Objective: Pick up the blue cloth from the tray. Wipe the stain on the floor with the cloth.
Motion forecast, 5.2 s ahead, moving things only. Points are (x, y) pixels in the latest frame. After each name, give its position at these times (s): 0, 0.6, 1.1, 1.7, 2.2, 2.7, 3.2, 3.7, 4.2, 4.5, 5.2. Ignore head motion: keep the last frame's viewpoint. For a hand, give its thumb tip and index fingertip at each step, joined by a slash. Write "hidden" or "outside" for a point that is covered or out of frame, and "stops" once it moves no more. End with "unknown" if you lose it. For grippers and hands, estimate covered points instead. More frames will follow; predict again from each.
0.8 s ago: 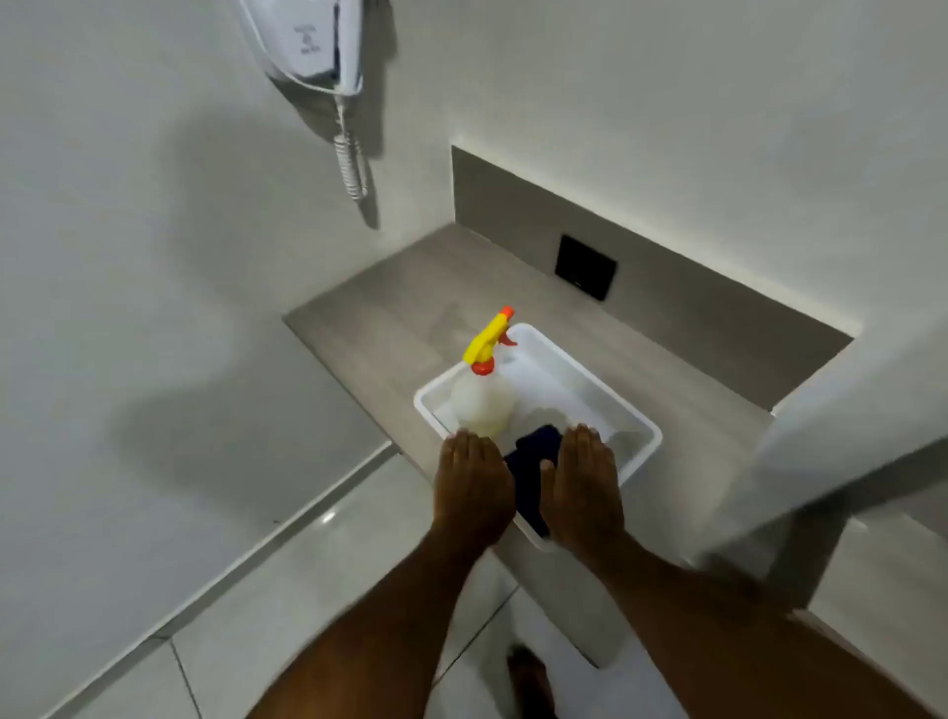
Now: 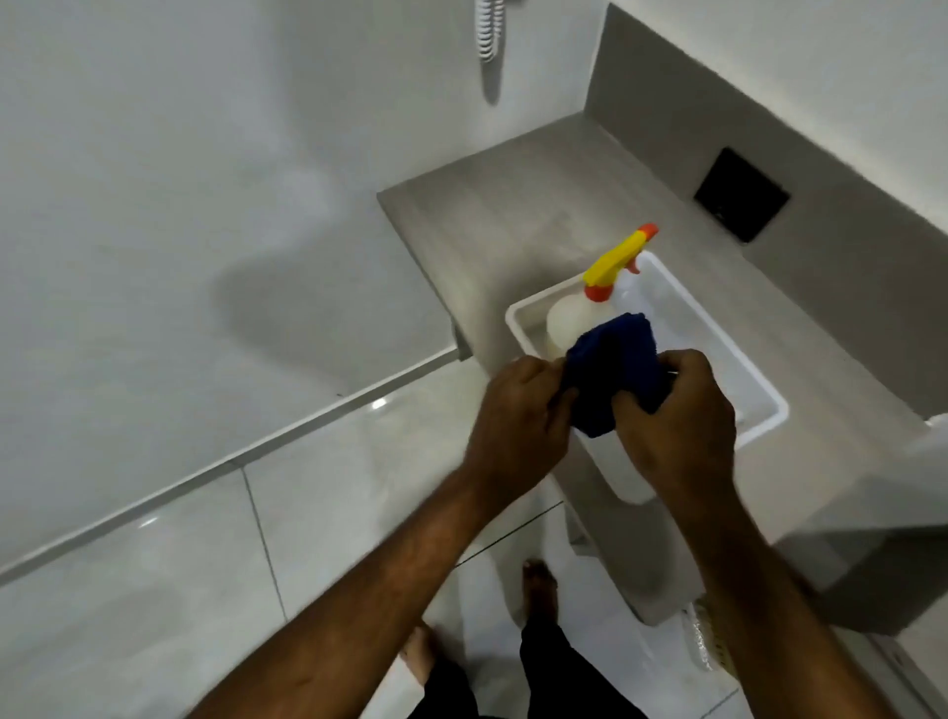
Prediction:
blue cloth: (613, 372) (450, 546) (464, 556) (437, 536) (449, 524) (465, 480) (478, 503) (414, 519) (419, 540) (452, 487) (462, 536)
left hand: (561, 391)/(565, 381) (384, 569)/(367, 555) (402, 540)/(381, 526) (396, 540)/(380, 523) (403, 533)/(388, 517) (423, 523)/(409, 506) (423, 522)/(408, 506) (387, 542)/(370, 530) (388, 543)/(371, 529) (393, 543)/(375, 530) (397, 541)/(378, 532)
right hand: (611, 393)/(650, 363) (461, 558)/(460, 541) (451, 565)/(458, 541) (434, 556)/(416, 542) (452, 535)/(434, 527) (452, 490)/(449, 470) (462, 501)/(475, 483) (404, 533)/(398, 510) (410, 554)/(403, 529) (439, 495)/(437, 472) (445, 535)/(464, 520)

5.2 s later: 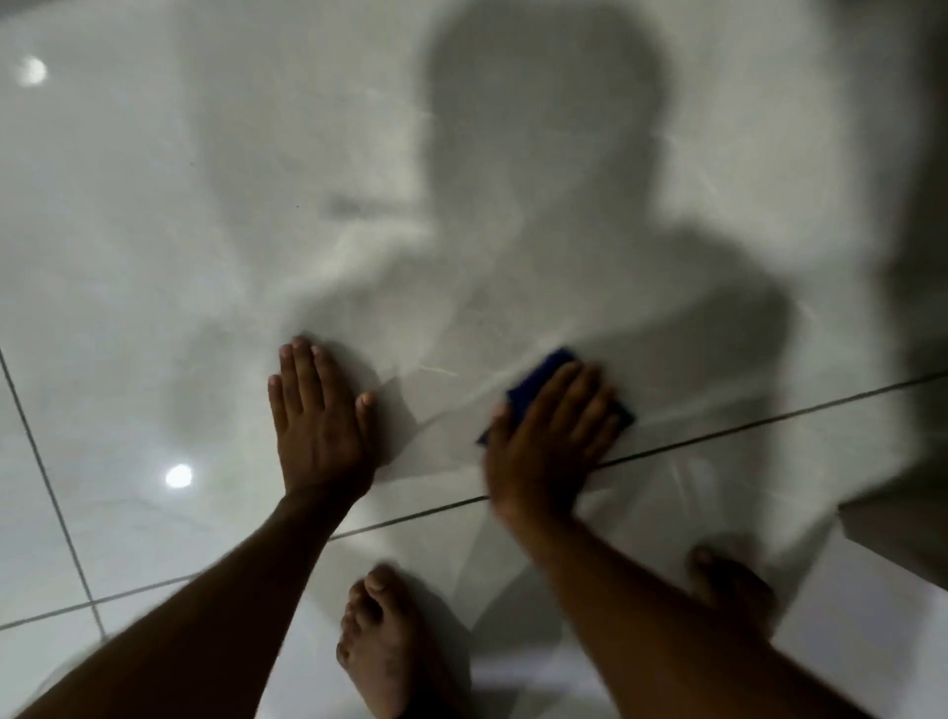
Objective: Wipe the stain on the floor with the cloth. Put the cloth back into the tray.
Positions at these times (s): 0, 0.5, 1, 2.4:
blue cloth: (555, 422) (476, 449) hidden hidden
left hand: (365, 391)/(315, 352) (476, 473)/(437, 464) unknown
right hand: (505, 406)/(566, 375) (504, 467)/(515, 452) unknown

